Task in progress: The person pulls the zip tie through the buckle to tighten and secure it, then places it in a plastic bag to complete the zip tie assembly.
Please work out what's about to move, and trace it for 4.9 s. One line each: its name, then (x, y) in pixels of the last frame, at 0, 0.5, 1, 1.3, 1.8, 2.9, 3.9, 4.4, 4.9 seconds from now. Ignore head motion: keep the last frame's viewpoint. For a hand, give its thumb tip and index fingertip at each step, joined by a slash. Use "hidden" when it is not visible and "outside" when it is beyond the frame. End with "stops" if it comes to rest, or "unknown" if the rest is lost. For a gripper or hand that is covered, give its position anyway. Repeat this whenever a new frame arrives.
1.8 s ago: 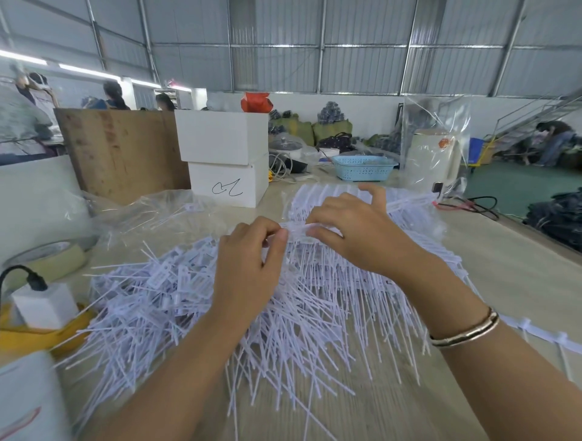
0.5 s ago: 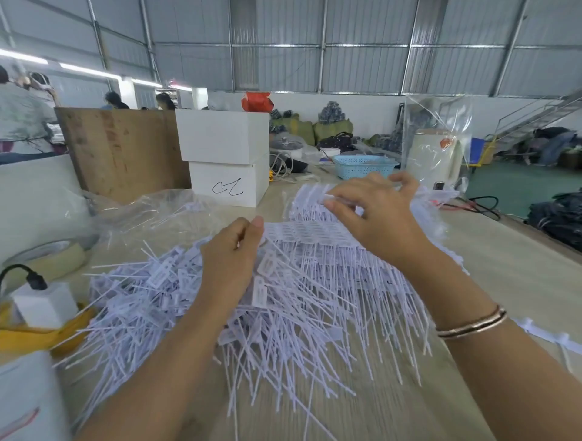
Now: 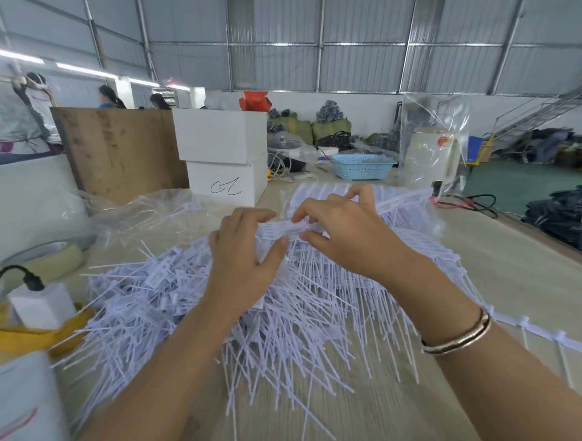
strip of white zip ties: (296, 227) (315, 223) (308, 201) (353, 188) hidden hidden hidden hidden hidden
strip of white zip ties: hidden hidden hidden hidden hidden (305, 231) (303, 231) (317, 233) (322, 223)
left hand: (289, 236)/(278, 216) (311, 219)/(296, 238) (294, 196)/(306, 224) (276, 205)/(275, 238) (288, 229)/(286, 231) (286, 215)/(293, 246) (292, 223)/(289, 242) (304, 227)/(295, 249) (283, 210)/(292, 237)
right hand: (296, 222)/(292, 211) (304, 220)/(316, 230) (307, 205)/(312, 215) (339, 183)/(343, 191) (332, 218)/(322, 150) (299, 232)/(302, 237) (302, 228)/(300, 209) (302, 235)/(309, 239) (302, 222)/(317, 230)

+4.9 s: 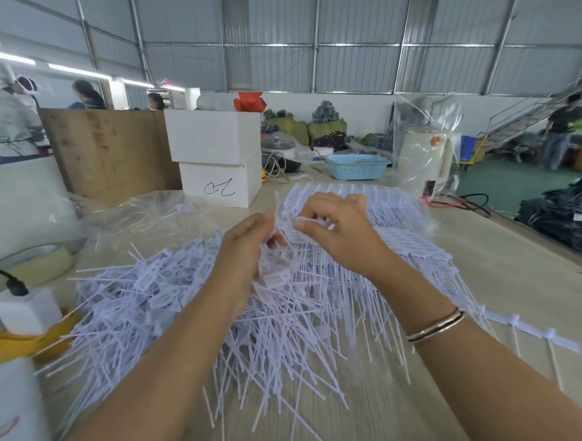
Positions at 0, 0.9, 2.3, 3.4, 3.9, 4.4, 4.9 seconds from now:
clear plastic bag: (141, 219) (141, 219) (141, 219) (141, 219) (139, 223) (138, 216) (198, 206)
strip of white zip ties: (311, 223) (300, 227) (329, 203) hidden hidden hidden hidden
left hand: (272, 210)/(281, 237) (291, 223)/(286, 238) (243, 199)/(258, 225) (246, 261)/(248, 272) (212, 268)/(213, 275) (224, 247)/(234, 251) (182, 220)/(152, 185)
right hand: (291, 222)/(306, 230) (296, 234)/(286, 211) (315, 196)/(318, 206) (188, 225)/(183, 231) (171, 241)/(176, 244) (188, 193)/(182, 206) (286, 189)/(272, 184)

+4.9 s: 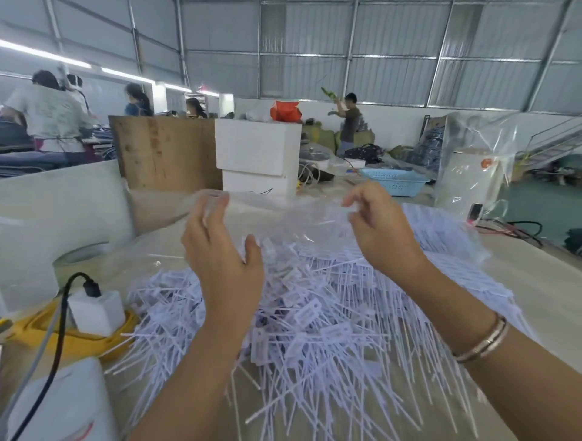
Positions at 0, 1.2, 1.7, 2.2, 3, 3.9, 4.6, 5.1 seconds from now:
clear plastic bag: (264, 223) (284, 209) (286, 204) (281, 203) (287, 199) (293, 218) (299, 220) (299, 218)
bunch of loose white zip ties: (259, 318) (259, 317) (274, 288) (270, 282) (252, 296) (252, 296) (252, 296) (248, 301)
left hand: (248, 236)/(224, 200) (260, 153)/(269, 169) (284, 158)/(292, 163) (287, 169)/(288, 175) (299, 162)/(318, 169) (296, 201)/(300, 199) (285, 181)/(297, 196) (291, 184)/(300, 197)
right hand: (353, 211)/(344, 207) (278, 310)/(279, 265) (309, 260)/(312, 223) (301, 237)/(297, 195) (304, 216)/(318, 203) (289, 254)/(279, 221) (248, 366)/(288, 264) (288, 349)/(284, 275)

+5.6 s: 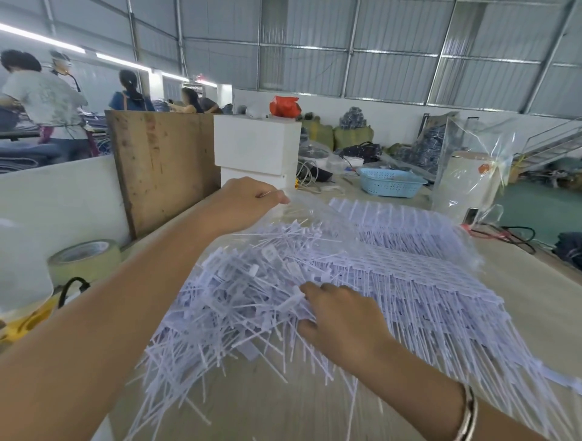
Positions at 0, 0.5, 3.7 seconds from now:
clear plastic bag: (296, 225) (295, 223) (281, 201)
left hand: (284, 189)/(295, 201) (281, 186)/(291, 197) (248, 168)/(269, 160)
right hand: (295, 309)/(294, 284) (310, 282)/(299, 249) (238, 223)/(261, 199)

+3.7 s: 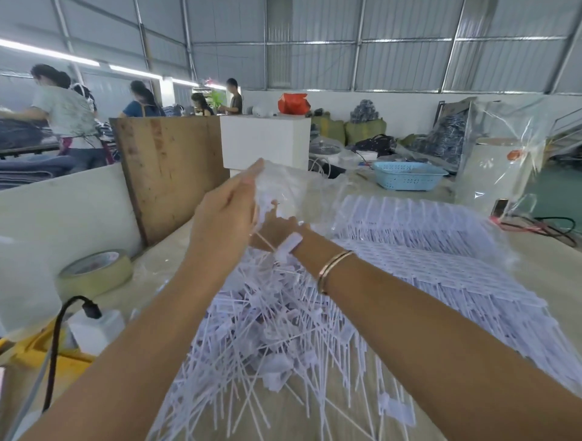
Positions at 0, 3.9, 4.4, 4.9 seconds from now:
clear plastic bag: (291, 205) (314, 219) (314, 218) (308, 199)
bunch of loose white zip ties: (264, 305) hidden (233, 314) (261, 282)
left hand: (252, 170)/(275, 161) (221, 162)/(245, 189) (216, 159)/(235, 187) (190, 137)/(197, 168)

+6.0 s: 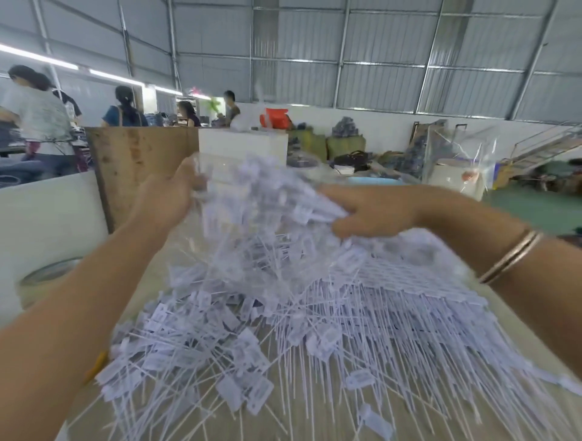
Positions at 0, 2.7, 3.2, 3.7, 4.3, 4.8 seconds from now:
clear plastic bag: (264, 236) (248, 238) (255, 241) (250, 247) (246, 249) (244, 231)
bunch of loose white zip ties: (268, 218) (197, 348) (186, 345) (205, 330) (209, 311) (209, 282)
left hand: (196, 163)/(204, 179) (161, 164)/(170, 169) (174, 160)/(197, 185) (155, 179)/(179, 211) (151, 180)/(183, 218) (134, 153)/(165, 172)
right hand: (323, 231)/(304, 191) (360, 214)/(353, 215) (140, 426)/(132, 374) (173, 363)/(186, 318) (234, 320)/(234, 281) (241, 308)/(239, 279)

